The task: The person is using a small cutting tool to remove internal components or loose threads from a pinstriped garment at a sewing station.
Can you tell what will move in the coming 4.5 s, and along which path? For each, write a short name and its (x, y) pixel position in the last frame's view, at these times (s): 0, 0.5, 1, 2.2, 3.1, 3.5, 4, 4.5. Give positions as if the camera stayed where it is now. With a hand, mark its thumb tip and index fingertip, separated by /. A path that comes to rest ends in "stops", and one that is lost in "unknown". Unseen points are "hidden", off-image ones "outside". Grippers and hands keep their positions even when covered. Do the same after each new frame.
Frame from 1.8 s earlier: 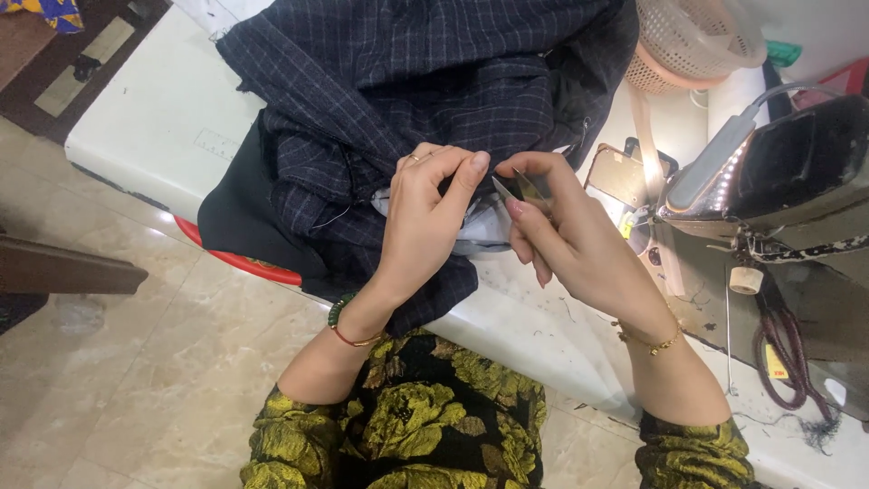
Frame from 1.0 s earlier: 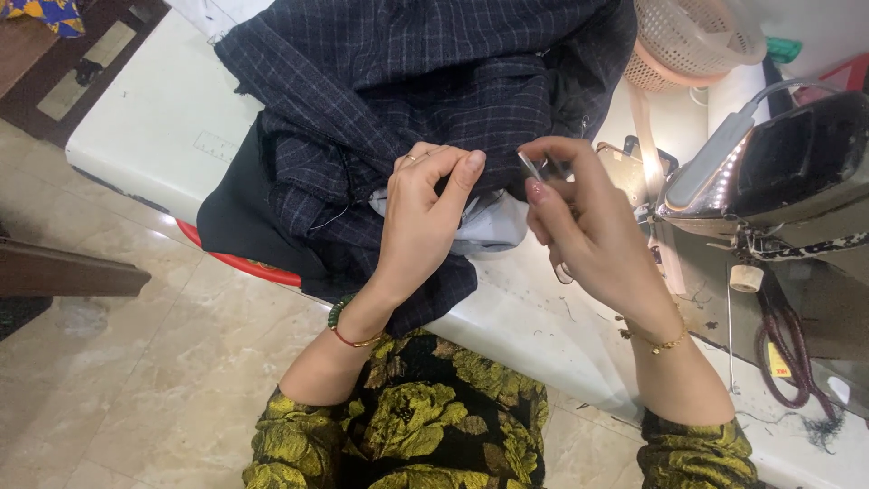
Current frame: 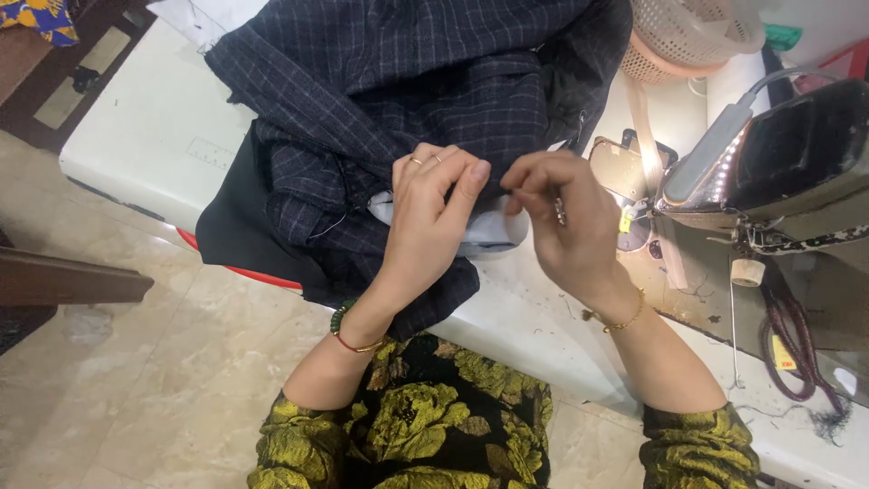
metal thread snips: (559, 211) (541, 186) (532, 197) (543, 206) (536, 202) (542, 197) (525, 220) (524, 220)
left hand: (484, 161)/(480, 201) (491, 193)/(488, 209) (455, 151)/(442, 201) (490, 186)/(474, 214) (464, 181)/(460, 224) (456, 157)/(475, 188) (445, 168)/(475, 189) (457, 176)/(428, 233)
right hand: (521, 178)/(526, 194) (502, 178)/(501, 193) (520, 207)/(524, 192) (502, 185)/(499, 171) (498, 190)/(485, 154) (534, 170)/(496, 136) (501, 194)/(472, 157) (502, 197)/(475, 159)

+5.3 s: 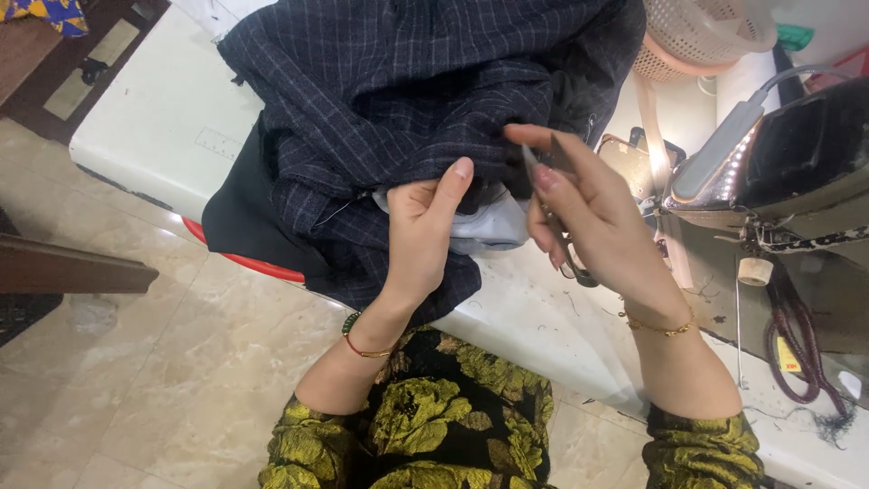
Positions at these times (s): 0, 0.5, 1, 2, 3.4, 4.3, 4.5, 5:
metal thread snips: (557, 204) (553, 203) (561, 211) (573, 147) (562, 173) (576, 157) (622, 157) (537, 171)
left hand: (466, 165)/(424, 219) (491, 177)/(455, 229) (493, 178)/(481, 215) (480, 168)/(491, 211) (489, 151)/(490, 180) (497, 167)/(510, 174) (458, 137)/(482, 136) (480, 153)/(498, 156)
right hand: (541, 171)/(509, 136) (517, 177)/(517, 165) (526, 171)/(521, 171) (563, 145)/(557, 117) (551, 161)/(521, 137) (549, 150)/(534, 161) (595, 137)/(577, 140) (511, 180)/(534, 167)

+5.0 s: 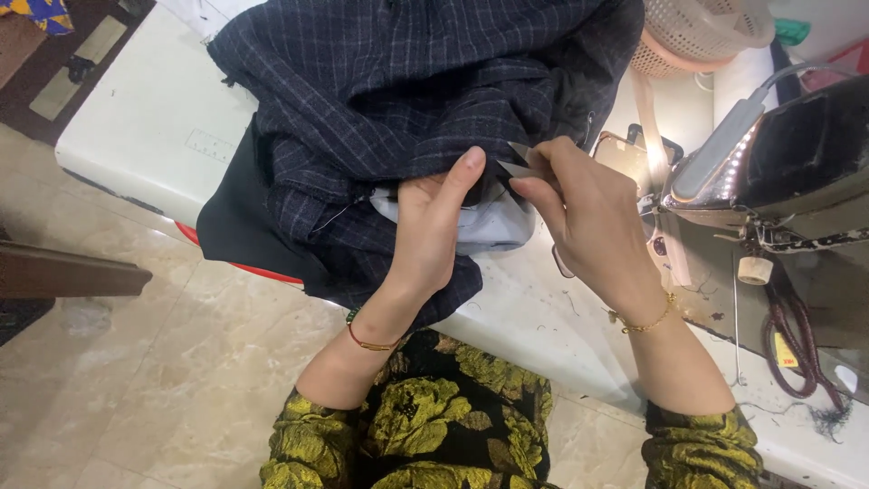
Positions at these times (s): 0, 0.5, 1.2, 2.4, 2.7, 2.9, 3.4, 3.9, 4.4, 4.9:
metal thread snips: (536, 171) (524, 161) (558, 180) (548, 199) (547, 199) (561, 175) (544, 179) (565, 163) (587, 149) (535, 181)
left hand: (479, 154)/(497, 157) (490, 148)/(498, 171) (504, 201)/(500, 180) (488, 156)/(492, 178) (490, 157)/(491, 181) (490, 156)/(487, 184) (496, 162)/(497, 183) (489, 153)/(495, 185) (484, 152)/(492, 180) (495, 159)/(501, 184)
right hand: (511, 180)/(533, 167) (508, 174)/(535, 169) (516, 160)/(516, 147) (528, 199)/(510, 172) (527, 196)/(512, 173) (552, 176)/(528, 156) (514, 171)/(517, 172) (541, 147)/(528, 160) (570, 138)/(543, 140) (510, 173)/(512, 172)

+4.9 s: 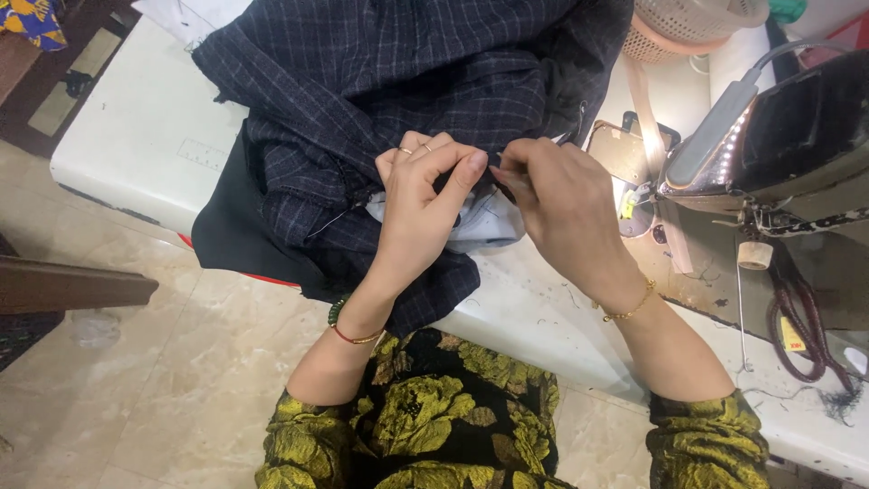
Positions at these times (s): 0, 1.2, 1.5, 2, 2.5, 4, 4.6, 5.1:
metal thread snips: (524, 174) (532, 171) (521, 175) (576, 156) (562, 188) (529, 204) (536, 201) (562, 160)
left hand: (481, 154)/(489, 179) (469, 155)/(480, 179) (476, 157)/(480, 187) (506, 188)/(490, 171) (426, 190)/(436, 228) (433, 147)/(478, 170) (433, 148)/(474, 172) (450, 163)/(490, 161)
right hand: (499, 167)/(501, 166) (518, 190)/(543, 170) (506, 188)/(547, 184) (566, 150)/(535, 130) (527, 156)/(530, 166) (510, 184)/(478, 139) (516, 176)/(478, 135) (505, 172)/(513, 146)

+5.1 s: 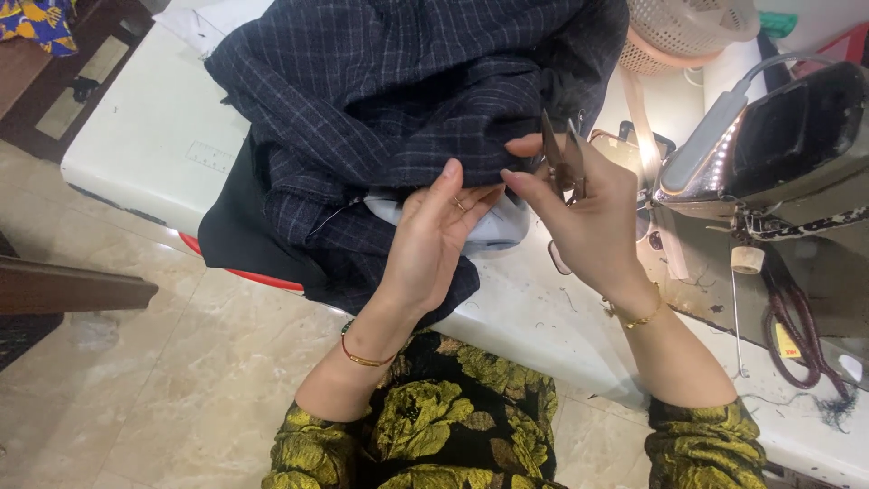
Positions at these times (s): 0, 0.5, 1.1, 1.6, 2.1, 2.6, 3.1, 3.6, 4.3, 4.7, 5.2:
dark pinstriped jacket: (417, 122) (418, 122) (417, 124) (419, 123) (418, 124) (420, 123) (420, 124) (418, 124) (399, 125) (422, 116) (437, 98)
metal thread snips: (562, 163) (572, 130) (553, 156) (536, 166) (564, 173) (545, 163) (557, 169) (564, 180) (628, 243) (652, 273) (652, 273)
left hand: (454, 165)/(493, 164) (458, 160)/(509, 167) (441, 162)/(493, 158) (444, 163)/(495, 160) (443, 163)/(498, 157) (446, 164)/(500, 163) (480, 190)/(482, 236) (474, 191)/(504, 208) (308, 241)/(296, 207) (346, 182)/(238, 103) (339, 71)/(336, 66)
right hand: (507, 175)/(515, 150) (541, 138)/(528, 156) (528, 173)/(546, 157) (517, 180)/(548, 179) (565, 166)/(562, 185) (534, 170)/(544, 184) (498, 178)/(528, 157) (506, 181)/(519, 147) (627, 265)/(636, 231) (575, 290)/(582, 233) (446, 260)/(468, 173)

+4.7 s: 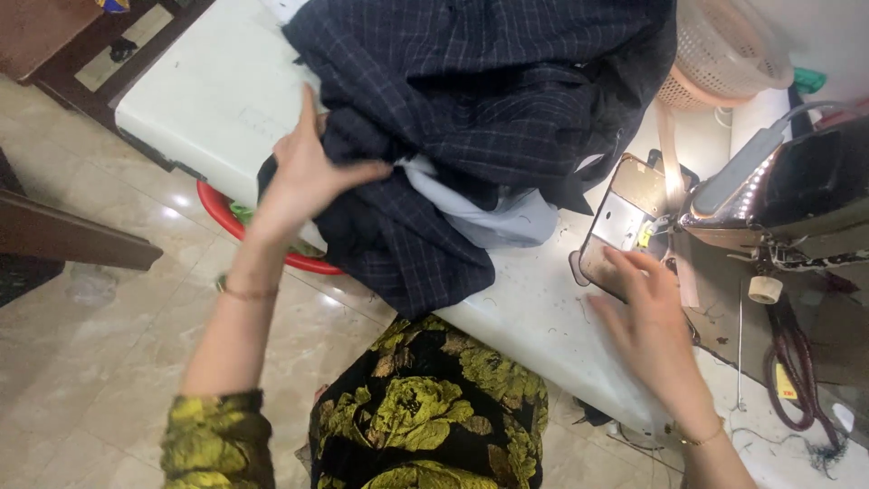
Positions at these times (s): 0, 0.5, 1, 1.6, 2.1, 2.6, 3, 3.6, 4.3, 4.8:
dark pinstriped jacket: (468, 115) (488, 99) (496, 51) (456, 96) (456, 96) (456, 96) (456, 96) (458, 82) (461, 80) (460, 40)
left hand: (389, 166)/(298, 76) (403, 59)/(401, 54) (369, 74)/(444, 40) (432, 327)/(419, 316) outside/(688, 434) (431, 156)/(436, 144) (391, 353)/(406, 338) (419, 407)/(447, 380) (445, 237)/(456, 210) (459, 107)/(483, 88)
right hand: (591, 303)/(606, 249) (478, 252)/(510, 173) (453, 197)/(489, 102) (559, 281)/(547, 263) (552, 288)/(544, 261) (546, 299)/(537, 270) (547, 295)/(543, 273) (539, 245)/(500, 231) (573, 168)/(526, 187) (603, 156)/(597, 156)

